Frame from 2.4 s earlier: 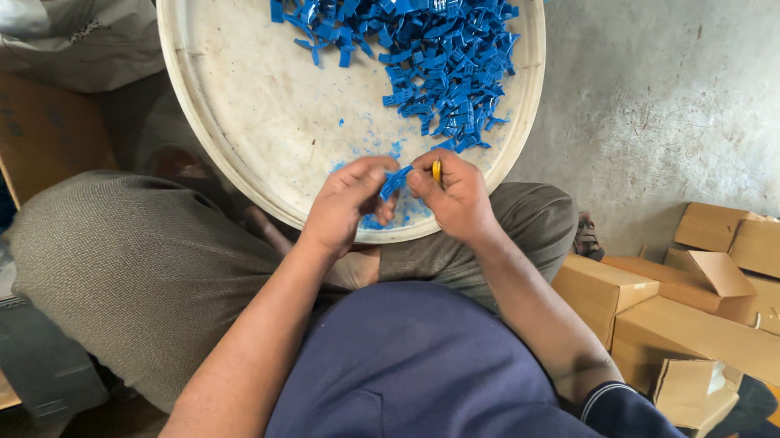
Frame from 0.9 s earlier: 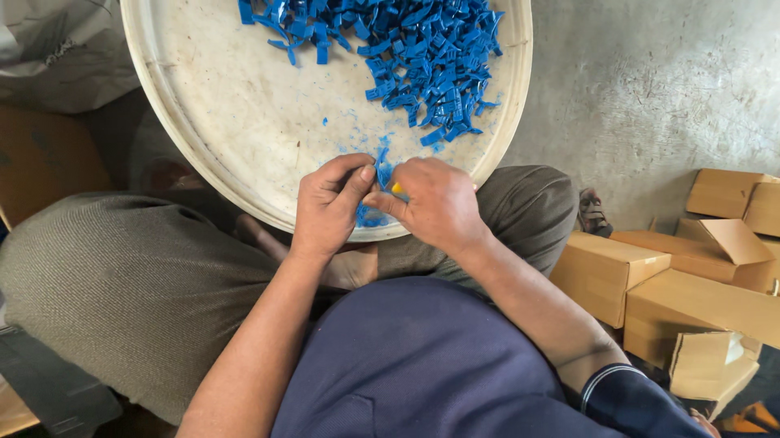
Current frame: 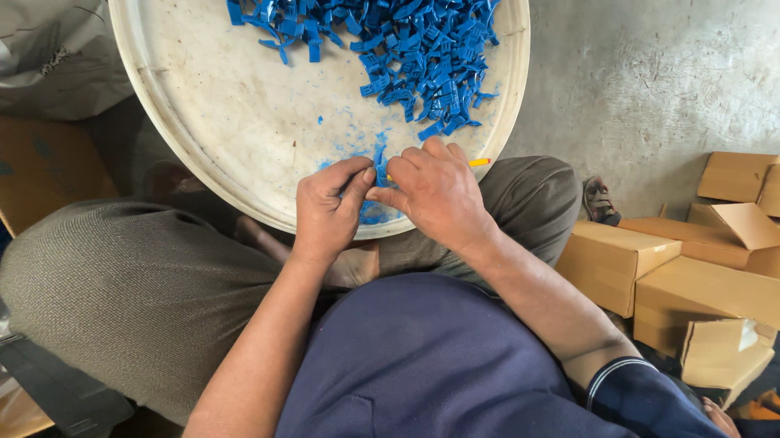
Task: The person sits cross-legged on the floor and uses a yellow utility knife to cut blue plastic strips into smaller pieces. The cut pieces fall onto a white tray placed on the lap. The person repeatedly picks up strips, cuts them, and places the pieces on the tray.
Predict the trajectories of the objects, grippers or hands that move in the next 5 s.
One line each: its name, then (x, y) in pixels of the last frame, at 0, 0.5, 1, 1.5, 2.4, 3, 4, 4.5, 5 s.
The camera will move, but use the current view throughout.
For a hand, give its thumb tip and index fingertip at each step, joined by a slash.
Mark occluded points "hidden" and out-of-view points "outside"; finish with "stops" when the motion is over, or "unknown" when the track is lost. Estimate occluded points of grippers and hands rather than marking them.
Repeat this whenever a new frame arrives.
yellow utility knife: (439, 169) (401, 180) (394, 186) (431, 117) (388, 192) (385, 207) (386, 198) (394, 191) (393, 206)
blue plastic strip: (379, 168) (371, 166) (365, 198) hidden hidden hidden hidden hidden hidden
blue plastic strip: (431, 130) (431, 130) (431, 130) (410, 156) (368, 208) (374, 214) (355, 183) (374, 201) (374, 201)
left hand: (370, 172)/(372, 167) (359, 170)/(367, 162) (359, 176)/(375, 184) (331, 171)/(333, 158) (355, 205)/(366, 209) (364, 216)/(372, 219) (358, 194)/(363, 184) (363, 200)/(373, 202) (366, 204)/(375, 210)
right hand: (372, 200)/(400, 185) (367, 202)/(389, 175) (370, 189)/(378, 182) (377, 117)/(391, 99) (364, 229)/(377, 193) (359, 239)/(387, 209) (370, 211)/(375, 211) (364, 228)/(383, 187) (360, 228)/(399, 205)

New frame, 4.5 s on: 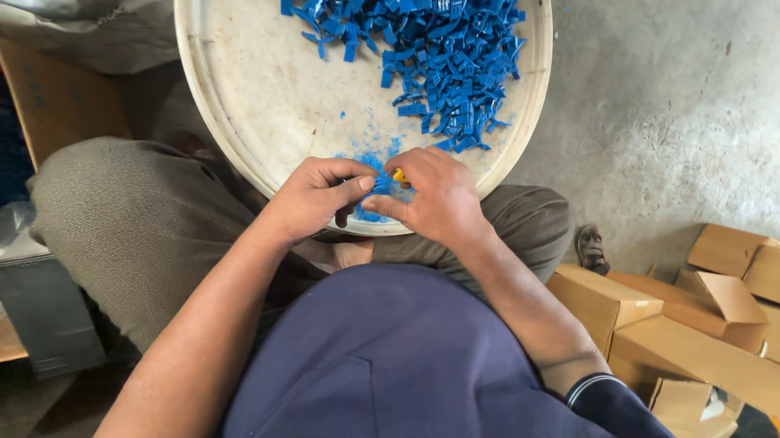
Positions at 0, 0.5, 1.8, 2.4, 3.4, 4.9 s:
yellow utility knife: (400, 176) (396, 192) (408, 174) (392, 175) (432, 174) (419, 182)
blue plastic strip: (379, 186) (379, 187) (374, 170) (378, 174) (377, 169) (372, 166)
left hand: (369, 181)/(379, 187) (372, 186)/(378, 194) (361, 167)/(374, 166) stops
right hand: (365, 205)/(390, 171) (361, 206)/(402, 194) (382, 177)/(392, 173) (357, 204)/(391, 174) (362, 197)/(391, 167) (375, 195)/(377, 175)

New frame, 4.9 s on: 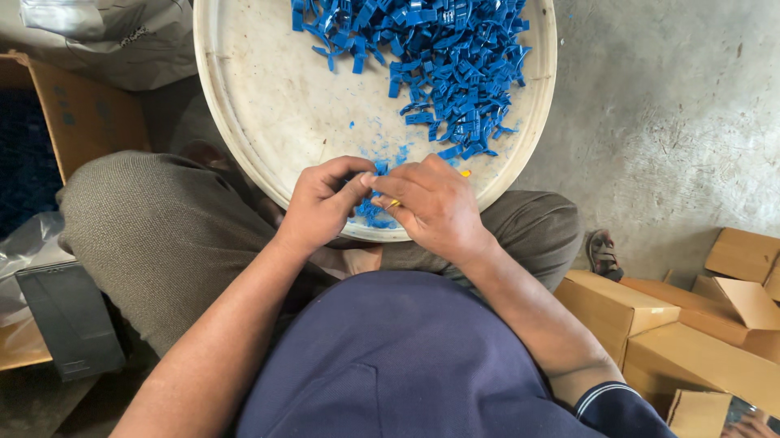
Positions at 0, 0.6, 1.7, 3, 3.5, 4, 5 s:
yellow utility knife: (424, 190) (406, 187) (401, 197) (414, 146) (403, 177) (399, 186) (398, 187)
blue plastic strip: (378, 174) (389, 197) (389, 202) hidden hidden hidden hidden
blue plastic strip: (418, 118) (418, 118) (418, 118) (376, 154) (388, 185) (386, 189) (387, 193)
left hand: (370, 178)/(377, 174) (380, 196)/(387, 197) (381, 201)/(385, 209) (369, 170)/(366, 155) (378, 181)/(386, 188) (378, 188)/(385, 196) (377, 191)/(386, 196)
right hand: (381, 203)/(383, 183) (374, 214)/(399, 189) (370, 217)/(400, 198) (384, 155)/(391, 149) (372, 201)/(397, 178) (368, 204)/(400, 189) (366, 210)/(399, 189)

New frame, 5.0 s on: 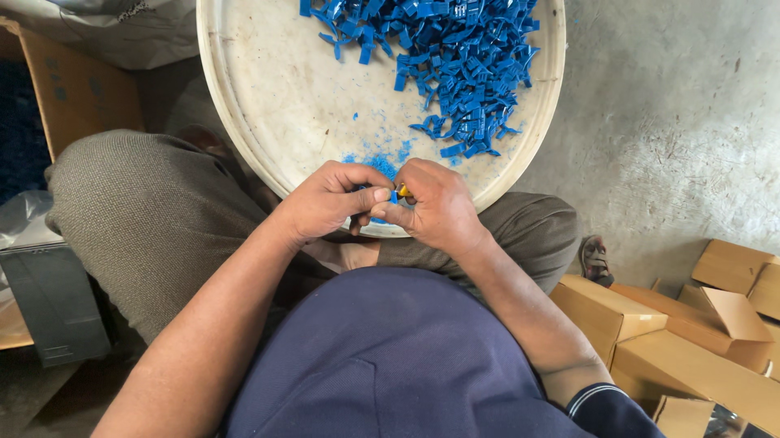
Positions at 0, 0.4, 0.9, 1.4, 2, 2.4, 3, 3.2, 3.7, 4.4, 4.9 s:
yellow utility knife: (405, 192) (405, 199) (400, 193) (406, 189) (413, 185) (406, 196) (403, 194) (402, 192) (404, 203) (426, 180) (400, 187)
blue plastic strip: (392, 197) (391, 198) (376, 196) (388, 190) (387, 189) (392, 200) (391, 200) (389, 200) (389, 198) (379, 190) (386, 186)
left hand: (383, 194)/(391, 200) (383, 193)/(391, 201) (366, 194)/(367, 189) (376, 175)/(380, 178) (376, 189)/(383, 193) (383, 197)/(389, 202) (381, 195)/(389, 199) (380, 195)/(389, 199) (379, 193)/(388, 197) (371, 181)/(381, 181) (376, 185)/(378, 181)
right hand: (372, 213)/(404, 193) (371, 213)/(408, 200) (379, 193)/(386, 196) (399, 202)/(393, 196) (388, 211)/(404, 182) (378, 216)/(411, 197) (374, 214)/(404, 198) (373, 211)/(405, 198) (372, 212)/(409, 206) (401, 181)/(409, 183) (370, 213)/(400, 188)

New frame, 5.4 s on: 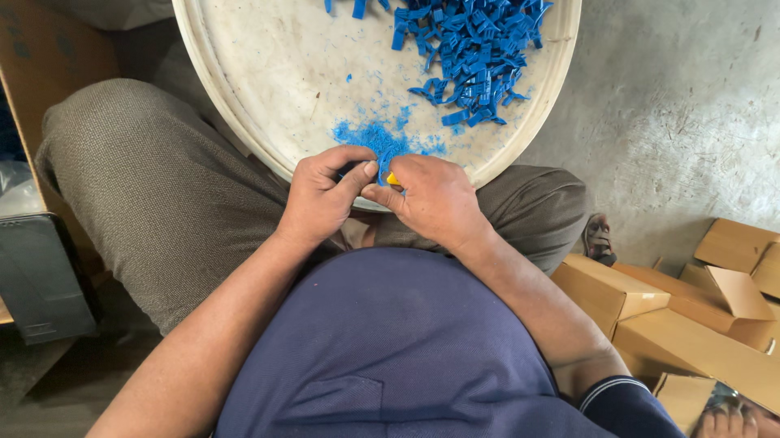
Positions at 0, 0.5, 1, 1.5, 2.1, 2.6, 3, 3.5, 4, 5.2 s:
yellow utility knife: (394, 179) (439, 166) (441, 168) (441, 169) (444, 170) (406, 174) (428, 155) (467, 115) (466, 100) (399, 165)
blue plastic strip: (381, 172) (376, 160) (379, 162) (379, 163) (373, 163) (369, 182) (381, 163) (375, 168) (353, 177) hidden
blue plastic strip: (428, 91) (428, 91) (428, 91) (428, 91) (428, 91) (428, 91) (428, 91) (428, 91) (428, 91) (384, 170)
left hand: (373, 169)/(374, 163) (367, 162)/(368, 154) (370, 164)/(369, 154) (371, 164)/(369, 157) (365, 160)/(368, 154) (370, 166)/(376, 168) (372, 168)/(381, 169) (369, 168)/(381, 166) (377, 180)/(367, 177) (366, 168)/(372, 175)
right hand: (365, 195)/(403, 184) (370, 187)/(401, 159) (372, 188)/(401, 168) (374, 190)/(403, 174) (370, 192)/(405, 176) (380, 176)/(389, 168) (401, 158)/(395, 152) (441, 109)/(441, 104) (444, 94)/(447, 81) (371, 193)/(394, 168)

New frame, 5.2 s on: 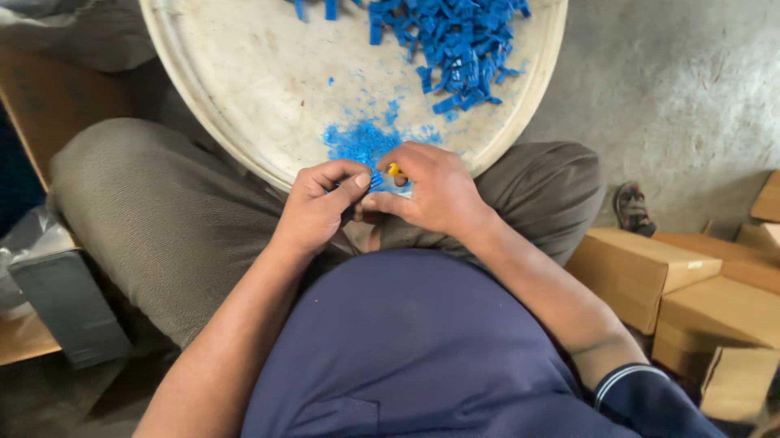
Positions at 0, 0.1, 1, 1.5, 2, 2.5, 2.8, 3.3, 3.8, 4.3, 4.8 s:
yellow utility knife: (395, 170) (394, 177) (393, 182) (395, 186) (413, 163) (430, 179) (430, 183) (440, 178) (444, 169) stops
left hand: (364, 177)/(371, 182) (367, 181)/(374, 188) (367, 184)/(374, 190) (364, 180)/(372, 184) (359, 174)/(367, 167) (366, 176)/(371, 168) (367, 176)/(371, 169) (366, 174)/(367, 165) stops
right hand: (370, 203)/(391, 173) (367, 204)/(399, 177) (364, 204)/(399, 188) (365, 197)/(396, 187) (386, 170)/(385, 164) (366, 206)/(398, 171) (366, 205)/(399, 182) (373, 201)/(399, 177) (379, 195)/(400, 166) (379, 197)/(404, 179) (377, 196)/(406, 173)

